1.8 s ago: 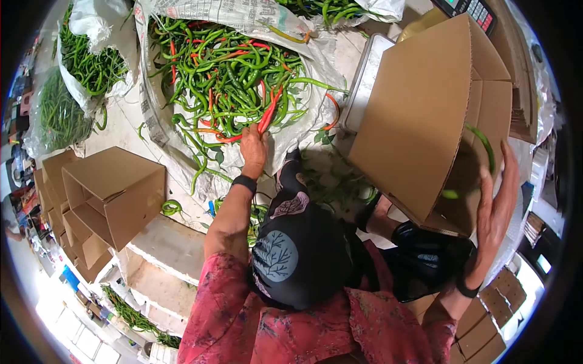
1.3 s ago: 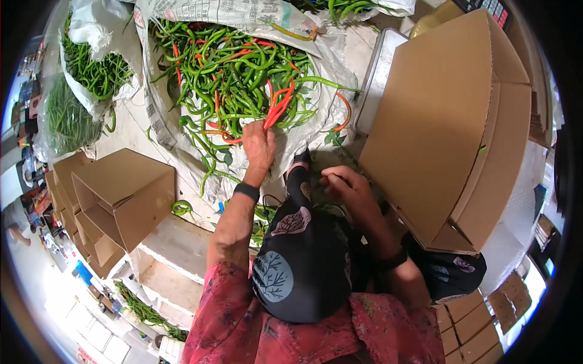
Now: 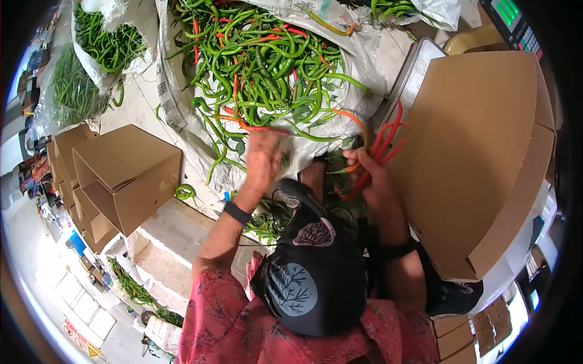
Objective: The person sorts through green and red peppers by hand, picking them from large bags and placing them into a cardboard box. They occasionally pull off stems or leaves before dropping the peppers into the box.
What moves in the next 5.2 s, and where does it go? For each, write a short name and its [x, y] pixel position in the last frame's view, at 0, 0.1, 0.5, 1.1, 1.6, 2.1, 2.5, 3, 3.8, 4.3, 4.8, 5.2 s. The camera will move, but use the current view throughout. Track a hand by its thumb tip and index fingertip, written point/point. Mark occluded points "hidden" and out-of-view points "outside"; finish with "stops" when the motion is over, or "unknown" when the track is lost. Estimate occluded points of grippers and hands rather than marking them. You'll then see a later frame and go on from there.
bunch of red peppers: [380, 151] [372, 150] [366, 151] [374, 142] [369, 145] [369, 142] [373, 143] [370, 142] [377, 145] [371, 139] [377, 140] [382, 138]
curved orange-red pepper: [357, 122] [344, 130] [334, 133] [358, 118] [354, 119] [355, 112] [358, 117] [350, 122] [363, 116] [357, 117] [365, 117] [372, 113]
slender red pepper: [265, 129] [272, 130] [326, 149] hidden hidden hidden hidden hidden hidden hidden hidden hidden
thin green pepper: hidden hidden hidden hidden [303, 108] [345, 131] [319, 126] hidden hidden hidden hidden hidden
left hand: [280, 153]/[281, 137] [256, 142]/[256, 127] [309, 164]/[305, 166] [310, 91]/[305, 85] [309, 129]/[307, 128] [333, 147]/[335, 150] [317, 147]/[318, 158] [298, 102]/[293, 101] [324, 119]/[321, 117] [285, 42]/[277, 24] [285, 120]/[299, 88] [308, 33]/[313, 27]
right hand: [357, 154]/[353, 150] [348, 159]/[343, 154] [343, 155]/[340, 151] [356, 145]/[355, 142] [349, 145]/[350, 142] [347, 143]/[346, 134] [354, 144]/[351, 135] [351, 145]/[347, 145] [353, 145]/[357, 138] [352, 146]/[354, 138] [353, 146]/[356, 139] [359, 144]/[361, 138]

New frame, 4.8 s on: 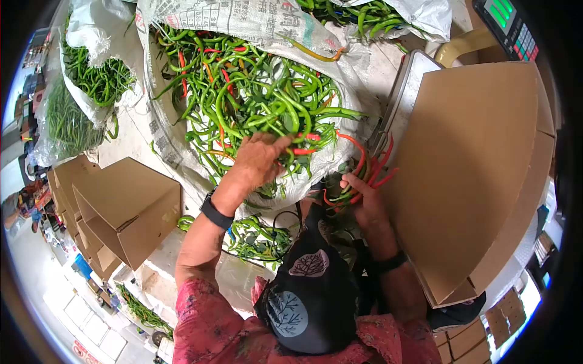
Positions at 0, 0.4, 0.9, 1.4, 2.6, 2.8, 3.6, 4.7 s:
bunch of red peppers: [372, 170] [376, 169] [368, 175] [370, 184] [368, 186] [376, 183] [393, 207] [120, 340]
curved orange-red pepper: [359, 147] [366, 143] [356, 152] [357, 163] [362, 161] [372, 158] [373, 170] hidden
left hand: [277, 156]/[289, 124] [293, 63]/[298, 56] [314, 185]/[320, 175] [279, 168]/[283, 161] [348, 182]/[358, 164] [337, 107]/[336, 104] [337, 160]/[349, 150] outside/[134, 329]
right hand: [348, 179]/[350, 170] [353, 178]/[355, 171] [346, 183]/[352, 169] [351, 191]/[349, 186] [354, 192]/[360, 174] [357, 194]/[365, 177] [355, 225]/[360, 196] outside

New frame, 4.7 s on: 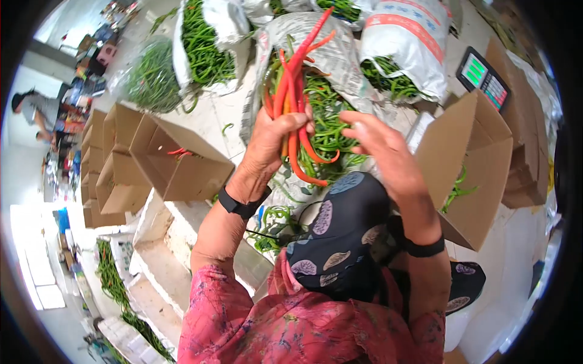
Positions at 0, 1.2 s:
left hand: [304, 117]/[304, 99] [311, 296]/[314, 279]
right hand: [361, 127]/[346, 118] [340, 287]/[341, 275]

